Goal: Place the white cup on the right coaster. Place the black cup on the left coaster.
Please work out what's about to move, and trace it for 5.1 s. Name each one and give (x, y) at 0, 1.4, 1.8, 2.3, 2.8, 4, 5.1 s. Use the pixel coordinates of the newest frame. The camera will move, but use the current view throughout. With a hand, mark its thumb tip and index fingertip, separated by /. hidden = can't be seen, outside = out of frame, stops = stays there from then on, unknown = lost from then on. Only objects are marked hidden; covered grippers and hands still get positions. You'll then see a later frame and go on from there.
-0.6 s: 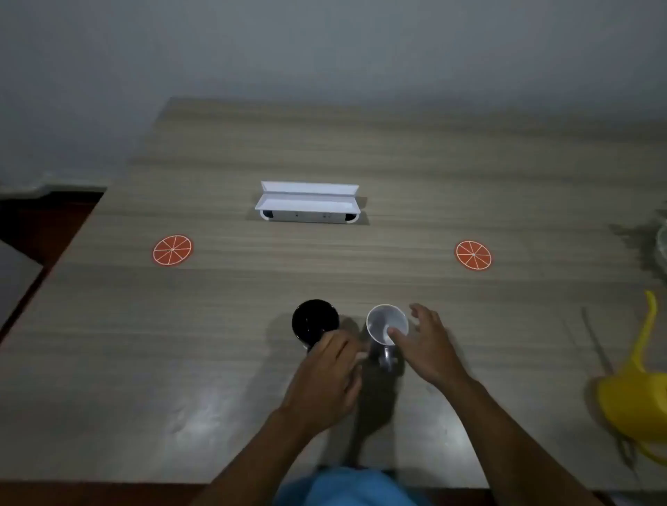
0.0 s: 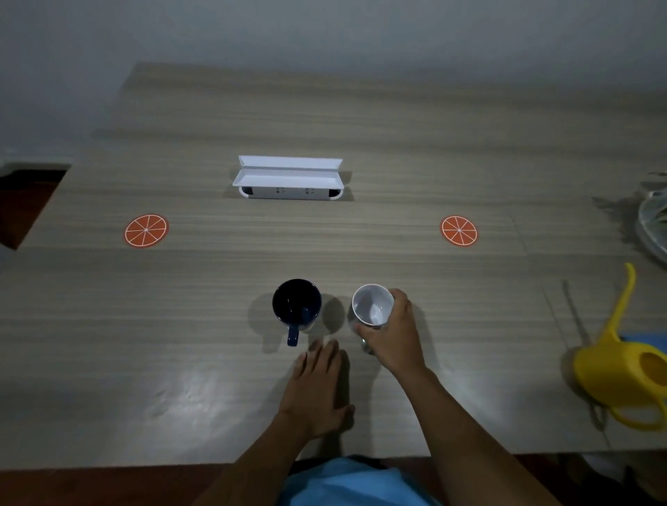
white cup: (372, 311) (465, 242) (474, 217) (471, 215) stops
left hand: (356, 405)/(340, 346) (414, 273)/(396, 245) (412, 271)/(395, 245) (412, 271)/(395, 245) (412, 271)/(395, 245) (403, 284)/(392, 261) (303, 359)/(287, 338)
right hand: (351, 325)/(385, 293) (443, 249)/(480, 231) (463, 226)/(487, 208) (460, 222)/(487, 200) (455, 218)/(484, 206) (455, 285)/(467, 278) (333, 350)/(356, 319)

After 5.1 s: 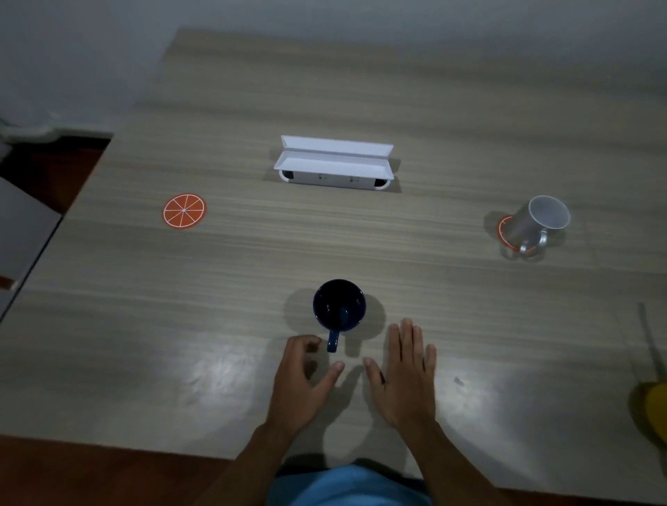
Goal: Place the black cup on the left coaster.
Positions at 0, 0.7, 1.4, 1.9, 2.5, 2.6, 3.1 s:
black cup: (340, 308) (340, 303) (213, 258) (154, 212) (154, 184) (153, 184) (167, 185)
left hand: (342, 367)/(326, 343) (325, 333)/(337, 340) (202, 282)/(215, 293) (143, 232)/(158, 238) (149, 206)/(161, 205) (148, 205)/(160, 204) (158, 206)/(173, 207)
right hand: (371, 357)/(398, 325) (372, 359)/(398, 323) (291, 320)/(301, 301) (228, 293)/(257, 255) (240, 290)/(260, 257) stops

